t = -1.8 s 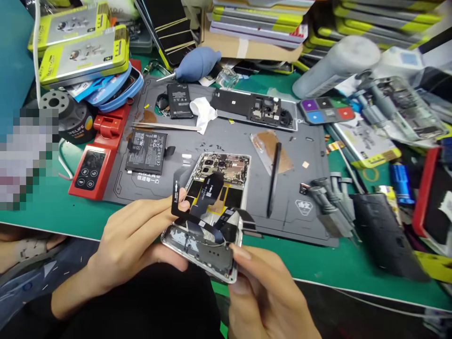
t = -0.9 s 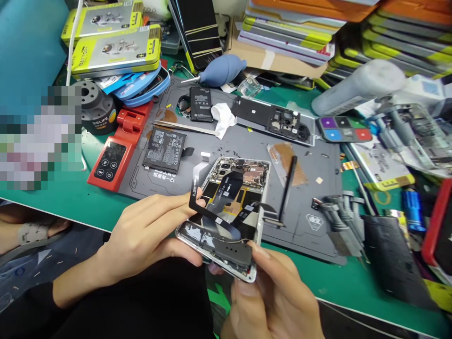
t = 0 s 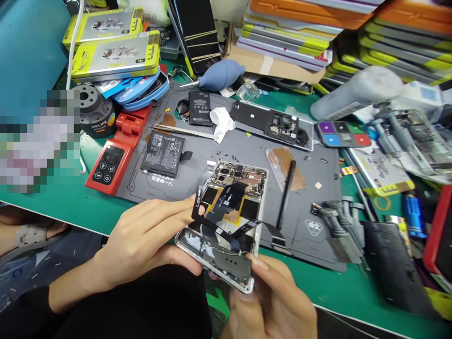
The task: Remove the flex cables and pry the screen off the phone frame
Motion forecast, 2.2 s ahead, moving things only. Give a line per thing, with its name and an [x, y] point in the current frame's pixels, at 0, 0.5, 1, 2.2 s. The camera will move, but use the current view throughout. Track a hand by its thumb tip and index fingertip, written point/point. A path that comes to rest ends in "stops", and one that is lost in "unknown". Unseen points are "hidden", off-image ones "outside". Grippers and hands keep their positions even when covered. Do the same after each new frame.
opened phone frame with flex cables: [227, 217] [227, 218] [216, 208] [215, 202]
left hand: [202, 277]/[195, 218] [201, 274]/[198, 215] [180, 242]/[197, 204] [198, 251]/[178, 227]
right hand: [236, 273]/[241, 260] [235, 276]/[252, 262] [214, 259]/[220, 260] [215, 259]/[217, 261]

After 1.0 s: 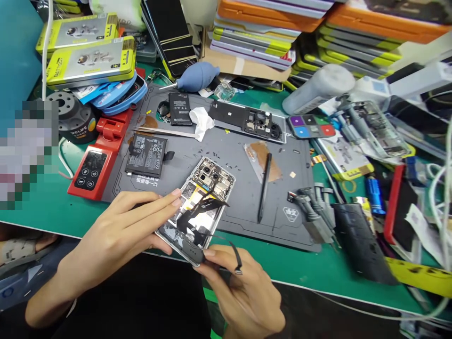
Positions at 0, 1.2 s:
left hand: [167, 242]/[180, 203] [186, 249]/[165, 227]

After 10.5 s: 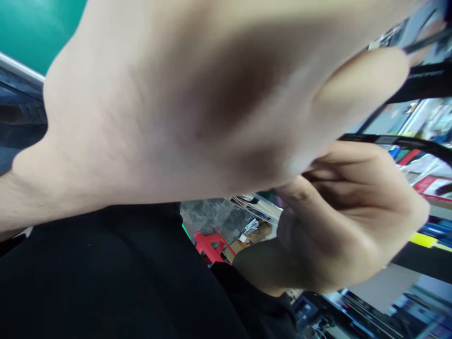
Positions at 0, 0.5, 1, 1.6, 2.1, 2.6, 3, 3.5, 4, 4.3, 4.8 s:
opened phone frame with flex cables: [388, 40] [389, 37] [377, 38] [364, 43] [362, 48] [360, 52] [362, 72] [393, 68] [388, 58] [371, 60] [371, 54]
right hand: [261, 170]/[294, 148] [261, 169]/[292, 151] [266, 173]/[282, 166] [272, 188]/[300, 183] [275, 184]/[303, 167] [270, 186]/[289, 166] [278, 187]/[290, 169] [285, 173]/[318, 168] [258, 160]/[297, 160] [266, 157]/[296, 162] [263, 161]/[288, 166]

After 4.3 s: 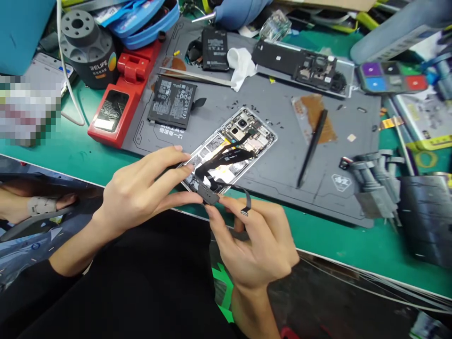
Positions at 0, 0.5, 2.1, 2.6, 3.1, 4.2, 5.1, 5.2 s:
opened phone frame with flex cables: [227, 153] [226, 152] [221, 162] [206, 168] [190, 174] [207, 157] [203, 157] [203, 157]
left hand: [191, 197]/[189, 173] [191, 200]/[207, 200] [214, 217]/[177, 161] unknown

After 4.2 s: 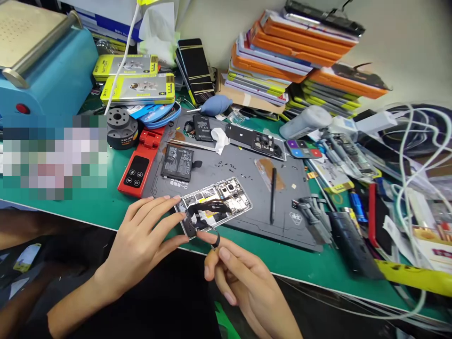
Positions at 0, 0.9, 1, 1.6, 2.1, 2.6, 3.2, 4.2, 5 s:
opened phone frame with flex cables: [215, 206] [212, 206] [212, 206] [212, 208] [211, 207] [212, 207] [212, 208] [210, 211] [213, 220]
left hand: [183, 234]/[183, 215] [185, 235]/[182, 217] [186, 236]/[182, 217] [188, 235]/[182, 217] [187, 236]/[182, 216] [185, 232]/[183, 214] [184, 232]/[184, 217] [194, 239]/[182, 218] [199, 241]/[184, 217]
right hand: [220, 245]/[194, 234] [219, 244]/[199, 234] [219, 245]/[199, 235] [222, 250]/[203, 240] [216, 242]/[201, 237] [215, 244]/[200, 240] [219, 244]/[199, 236] [211, 253]/[196, 237] [216, 252]/[199, 243]

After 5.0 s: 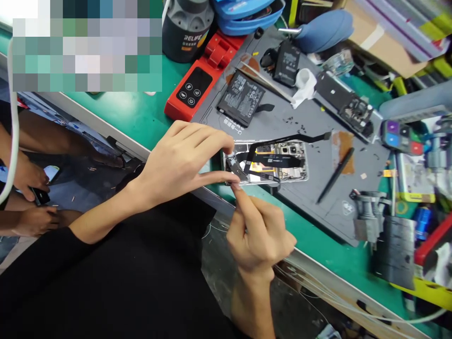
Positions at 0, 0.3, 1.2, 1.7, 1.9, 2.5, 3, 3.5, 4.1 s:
opened phone frame with flex cables: [266, 162] [265, 162] [265, 161] [267, 159] [268, 157] [289, 141] [309, 114] [315, 109] [306, 93]
left hand: [243, 178]/[225, 154] [240, 175]/[225, 154] [235, 175]/[227, 150] [228, 166]/[230, 148] [225, 182]/[242, 145] [225, 167]/[228, 138] [236, 158]/[233, 132] [238, 146]/[231, 136] [227, 128]/[233, 127]
right hand: [241, 202]/[236, 183] [244, 199]/[239, 185] [240, 204]/[238, 184] [239, 204]/[241, 185] [273, 214]/[288, 197] [272, 174]/[286, 168] [282, 141]/[286, 127] [271, 146]/[266, 127] [268, 142]/[264, 117]

